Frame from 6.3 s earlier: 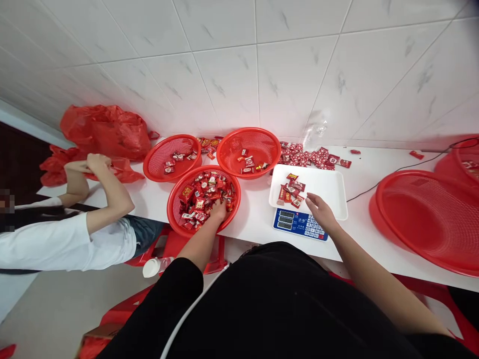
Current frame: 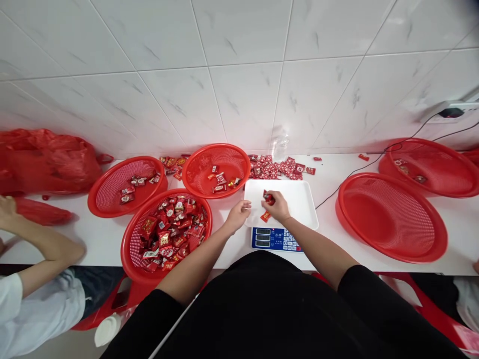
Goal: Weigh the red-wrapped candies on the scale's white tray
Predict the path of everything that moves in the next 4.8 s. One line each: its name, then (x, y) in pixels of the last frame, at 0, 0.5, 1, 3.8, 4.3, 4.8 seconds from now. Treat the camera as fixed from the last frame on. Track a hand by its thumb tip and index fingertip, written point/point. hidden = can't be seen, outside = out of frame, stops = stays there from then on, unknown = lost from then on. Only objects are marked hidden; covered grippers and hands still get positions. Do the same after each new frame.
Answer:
handful of red-wrapped candies: (269, 198) (366, 215) (369, 221) stops
left hand: (250, 210)/(251, 204) (224, 217)/(226, 215) (266, 218)/(270, 212) unknown
right hand: (264, 201)/(265, 195) (374, 202)/(374, 203) (309, 214)/(314, 208) (314, 216)/(312, 214) (312, 217)/(310, 215) (307, 215)/(304, 214)

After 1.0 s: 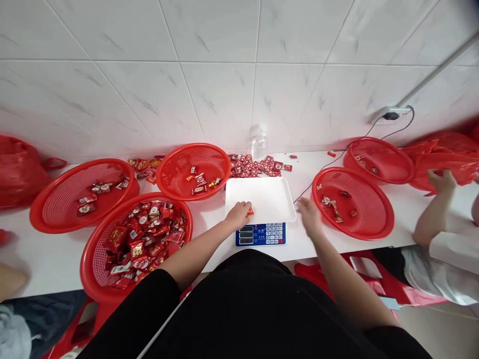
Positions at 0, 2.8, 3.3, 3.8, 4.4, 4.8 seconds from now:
handful of red-wrapped candies: hidden hidden hidden hidden (169, 240) (202, 224)
right hand: (287, 209)/(291, 203) (292, 211)/(290, 209) (290, 212)/(288, 210) (285, 210)/(283, 209) (287, 212)/(285, 211) (275, 216)/(272, 215)

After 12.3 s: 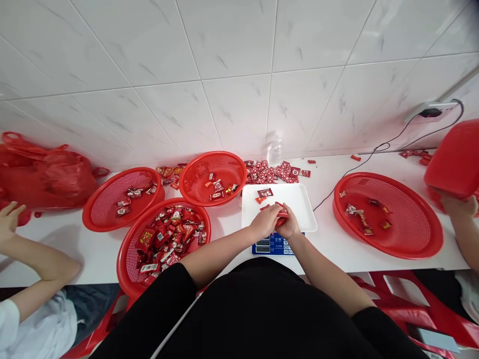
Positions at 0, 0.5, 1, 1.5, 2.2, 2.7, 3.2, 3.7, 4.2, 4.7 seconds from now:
red plastic basket: (213, 178) (213, 178) (213, 178) (213, 178) (213, 178) (181, 176) (144, 173) (99, 169) (110, 159) (210, 179)
handful of red-wrapped candies: (281, 216) (291, 213) (291, 219) (281, 214) (282, 216) (288, 229) (287, 231) (286, 232) (282, 230) (276, 219)
left hand: (278, 217)/(285, 210) (275, 207)/(276, 194) (264, 204)/(267, 203) (280, 213)/(281, 199) (241, 199)/(244, 198) unknown
right hand: (281, 203)/(277, 203) (300, 204)/(292, 201) (298, 209)/(291, 207) (283, 203)/(275, 203) (291, 206)/(282, 201) (296, 218)/(300, 209) (294, 219)/(296, 211) (294, 218)/(285, 213) (291, 217)/(283, 211) (284, 208)/(276, 203)

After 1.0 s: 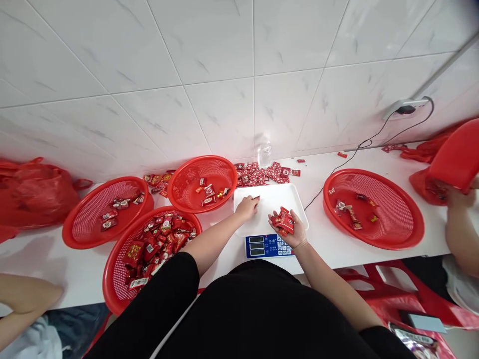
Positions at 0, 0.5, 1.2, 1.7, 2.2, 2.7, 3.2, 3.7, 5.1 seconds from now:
red plastic basket: (203, 183) (203, 183) (203, 183) (168, 184) (126, 184) (76, 184) (88, 173) (199, 186) (206, 186)
handful of red-wrapped candies: (283, 221) (272, 218) (273, 220) (280, 232) (279, 235) (278, 236) (273, 234) (267, 224) (368, 210)
left hand: (256, 208)/(259, 207) (271, 216)/(272, 202) (232, 205)/(235, 203) unknown
right hand: (289, 210)/(283, 209) (274, 206)/(266, 207) (282, 209)/(273, 204) (287, 221)/(291, 211) (285, 222)/(287, 213) (285, 220)/(276, 215) (282, 219)/(275, 214) (275, 211)/(267, 206) (387, 206)/(375, 200)

